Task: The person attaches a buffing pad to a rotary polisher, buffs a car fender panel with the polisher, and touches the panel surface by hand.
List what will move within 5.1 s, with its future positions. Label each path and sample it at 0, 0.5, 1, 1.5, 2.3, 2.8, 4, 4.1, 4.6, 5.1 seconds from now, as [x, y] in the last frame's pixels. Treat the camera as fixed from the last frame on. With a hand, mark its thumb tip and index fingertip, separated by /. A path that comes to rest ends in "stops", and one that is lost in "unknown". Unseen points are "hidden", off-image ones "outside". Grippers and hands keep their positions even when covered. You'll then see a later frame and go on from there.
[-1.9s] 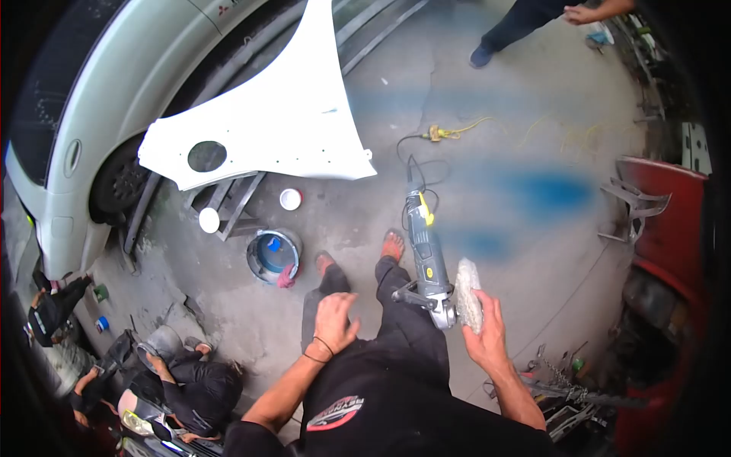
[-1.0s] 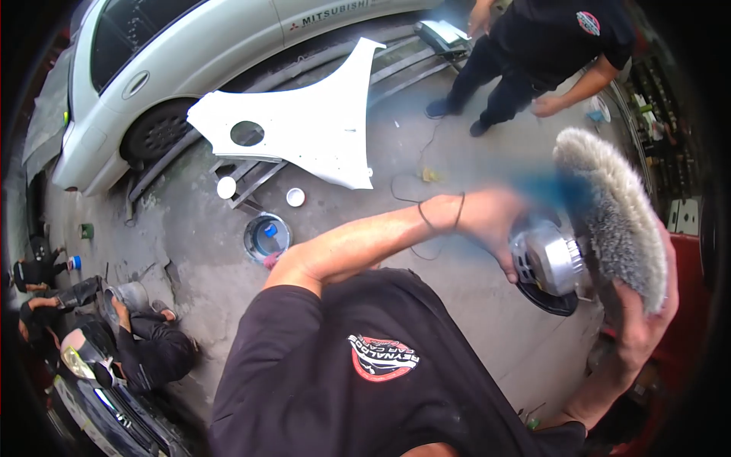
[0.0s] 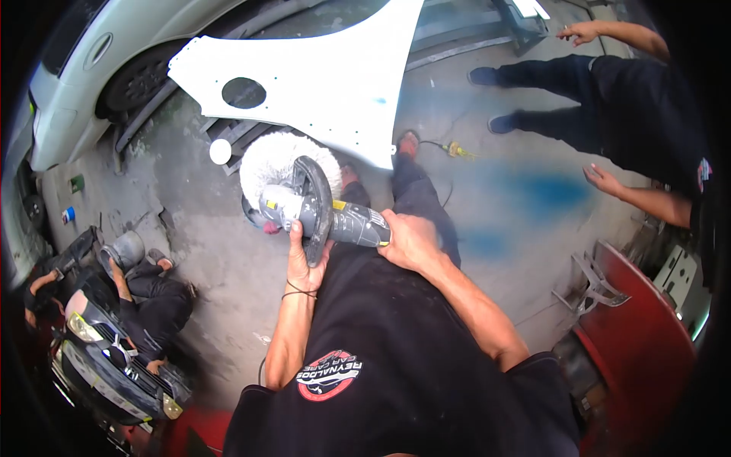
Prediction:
grey rotary polisher: [326, 217] [408, 80] [425, 112] [407, 99] [370, 96] [366, 80] [318, 85] [330, 84] [404, 38] [393, 76]
white wool buffing pad: [288, 174] [371, 28] [413, 82] [391, 73] [355, 72] [353, 57] [303, 61] [317, 62] [384, 20] [381, 55]
left hand: [294, 223]/[312, 209] [435, 88]/[431, 79] [441, 122]/[438, 124] [418, 109]/[404, 101] [385, 100]/[385, 100] [381, 81]/[380, 83] [335, 83]/[336, 85] [347, 84]/[348, 86] [415, 46]/[410, 49] [408, 79]/[404, 82]
right hand: [381, 245]/[386, 221] [441, 145]/[441, 132] [423, 155]/[433, 153] [394, 140]/[398, 145] [377, 132]/[387, 130] [365, 118]/[375, 118] [340, 119]/[347, 117] [348, 119]/[355, 117] [397, 75]/[399, 81] [394, 119]/[398, 122]

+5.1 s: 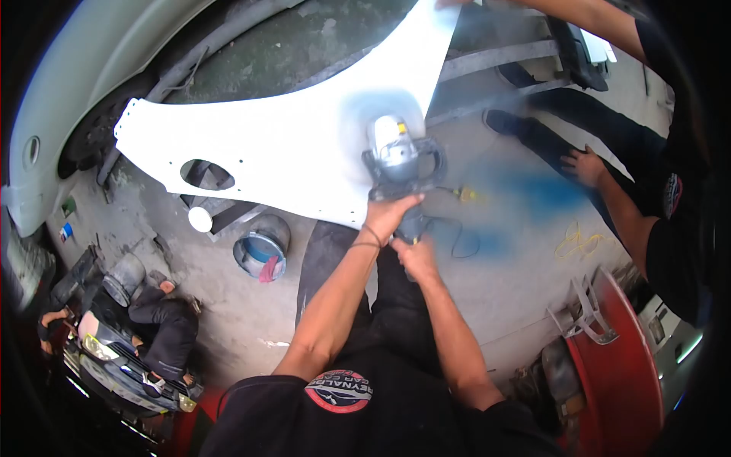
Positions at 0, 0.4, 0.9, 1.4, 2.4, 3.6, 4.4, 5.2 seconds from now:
grey rotary polisher: [399, 171] [437, 121] [316, 213] [405, 197] [419, 193] [383, 156] [391, 153] [273, 184]
white wool buffing pad: [383, 131] [409, 80] [297, 176] [393, 159] [393, 160] [359, 121] [362, 121] [256, 150]
left hand: [419, 198]/[413, 188] [449, 149]/[415, 123] [345, 231]/[341, 222] [420, 222]/[416, 212] [436, 221]/[430, 209] [407, 182]/[398, 167] [415, 177]/[407, 164] [292, 202]/[297, 194]
right hand: [394, 242]/[399, 236] [403, 182]/[402, 185] [343, 263]/[349, 247] [393, 251]/[398, 243] [433, 247]/[418, 259] [406, 221]/[398, 226] [396, 225]/[403, 223] [291, 254]/[313, 241]

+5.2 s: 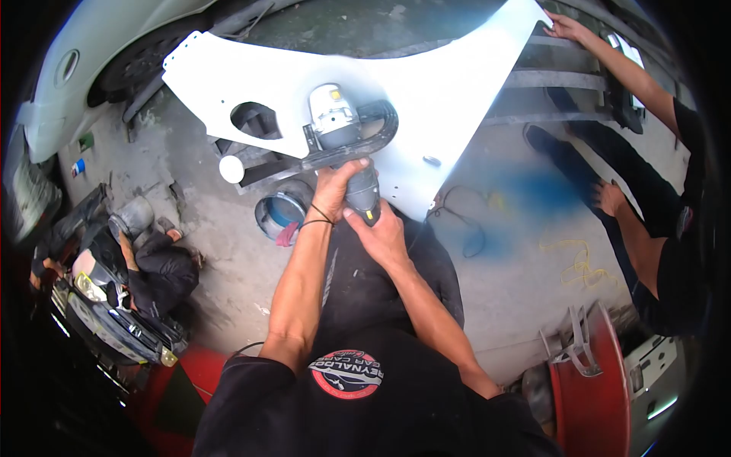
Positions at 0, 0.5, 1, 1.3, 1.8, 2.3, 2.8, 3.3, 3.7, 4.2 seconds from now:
grey rotary polisher: [343, 139] [460, 137] [337, 164] [404, 157] [386, 168] [431, 163] [343, 159] [401, 197] [459, 193] [512, 107]
white wool buffing pad: [333, 103] [441, 101] [321, 126] [397, 122] [385, 127] [431, 133] [336, 121] [399, 160] [462, 151] [496, 70]
left hand: [363, 160]/[364, 155] [468, 166]/[459, 152] [360, 183]/[362, 172] [422, 183]/[418, 171] [408, 193]/[405, 183] [446, 192]/[440, 180] [368, 179]/[367, 171] [424, 218]/[420, 208] [477, 220]/[471, 208] [529, 132]/[519, 121]
right hand: [347, 212]/[367, 205] [425, 193]/[425, 201] [354, 219]/[368, 209] [398, 212]/[411, 207] [389, 220]/[401, 215] [409, 212]/[419, 206] [360, 215]/[373, 201] [407, 245]/[416, 233] [437, 243]/[444, 234] [485, 163]/[484, 169]

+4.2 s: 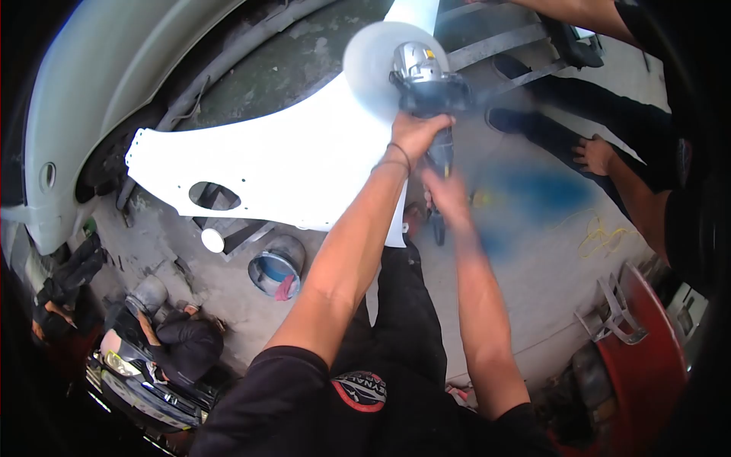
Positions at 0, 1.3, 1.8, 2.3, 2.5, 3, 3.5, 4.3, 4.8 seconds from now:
grey rotary polisher: [427, 101] [395, 136] [309, 210] [411, 119] [427, 62] [460, 5] [433, 20] outside [433, 54]
white wool buffing pad: [394, 69] [363, 101] [285, 169] [371, 82] [388, 43] outside [395, 5] outside [383, 29]
left hand: [452, 120]/[442, 113] [413, 163]/[404, 156] [336, 222]/[336, 217] [434, 133]/[424, 131] [454, 75]/[435, 73] [479, 12]/[468, 20] [456, 26]/[441, 28] outside/[446, 5] [457, 62]/[422, 66]
right hand: [420, 173]/[424, 180] [389, 209]/[394, 207] [341, 267]/[353, 250] [409, 193]/[417, 199] [436, 141]/[440, 150] [458, 60]/[465, 73] [443, 86]/[448, 97] [439, 48]/[447, 60] [436, 124]/[440, 132]

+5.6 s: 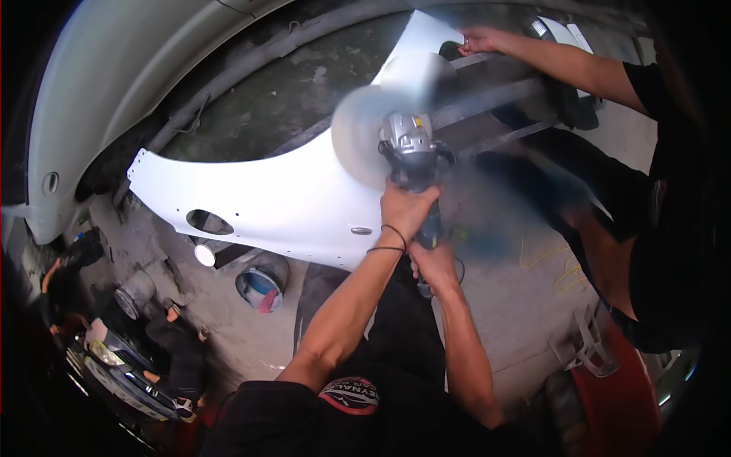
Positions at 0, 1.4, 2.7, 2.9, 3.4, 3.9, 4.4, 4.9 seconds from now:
grey rotary polisher: [416, 169] [440, 92] [418, 221] [423, 190] [257, 242] [351, 219] [317, 250] [421, 215]
white wool buffing pad: [380, 134] [401, 78] [386, 185] [390, 156] [233, 220] [326, 178] [299, 221] [396, 184]
left hand: [437, 189]/[406, 177] [461, 96]/[453, 96] [439, 240]/[434, 240] [438, 219]/[429, 209] [273, 254]/[274, 248] [369, 241]/[368, 234] [340, 263]/[342, 257] [444, 236]/[437, 228]
right hand: [405, 239]/[412, 249] [447, 165]/[450, 173] [422, 280]/[429, 270] [414, 255]/[421, 250] [288, 291]/[299, 277] [357, 280]/[366, 269] [352, 297]/[362, 281] [429, 273]/[434, 262]

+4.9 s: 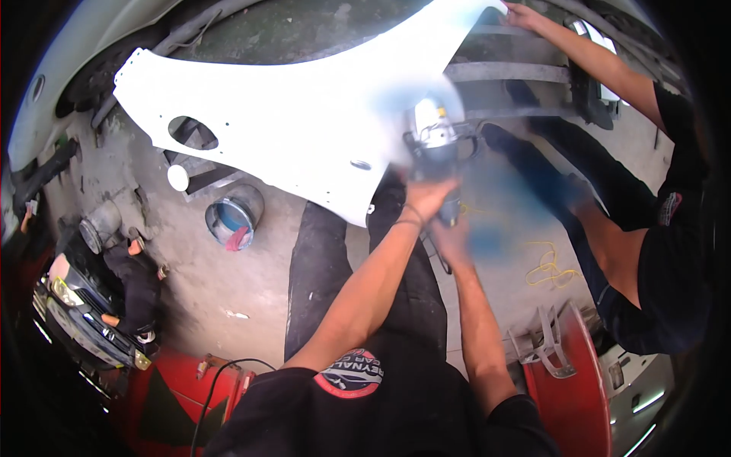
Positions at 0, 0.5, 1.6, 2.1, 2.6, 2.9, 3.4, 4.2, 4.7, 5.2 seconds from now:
grey rotary polisher: [436, 154] [412, 187] [301, 195] [307, 221] [266, 180] [375, 144] [339, 164] [328, 177] [363, 162] [405, 142]
white wool buffing pad: [417, 117] [393, 152] [268, 168] [277, 200] [242, 162] [357, 106] [326, 117] [309, 133] [342, 121] [379, 101]
left hand: [460, 179]/[451, 171] [432, 213]/[411, 193] [311, 204]/[313, 191] [322, 234]/[330, 222] [284, 189]/[289, 180] [395, 163]/[388, 156] [354, 193]/[344, 171] [347, 189]/[345, 179] [382, 177]/[380, 169] [429, 153]/[421, 146]
right hand: [433, 218]/[440, 207] [405, 247]/[409, 247] [326, 244]/[339, 229] [345, 272]/[358, 254] [312, 232]/[326, 215] [380, 210]/[390, 201] [329, 219]/[341, 209] [346, 225]/[358, 212] [376, 214]/[390, 203] [419, 200]/[428, 184]

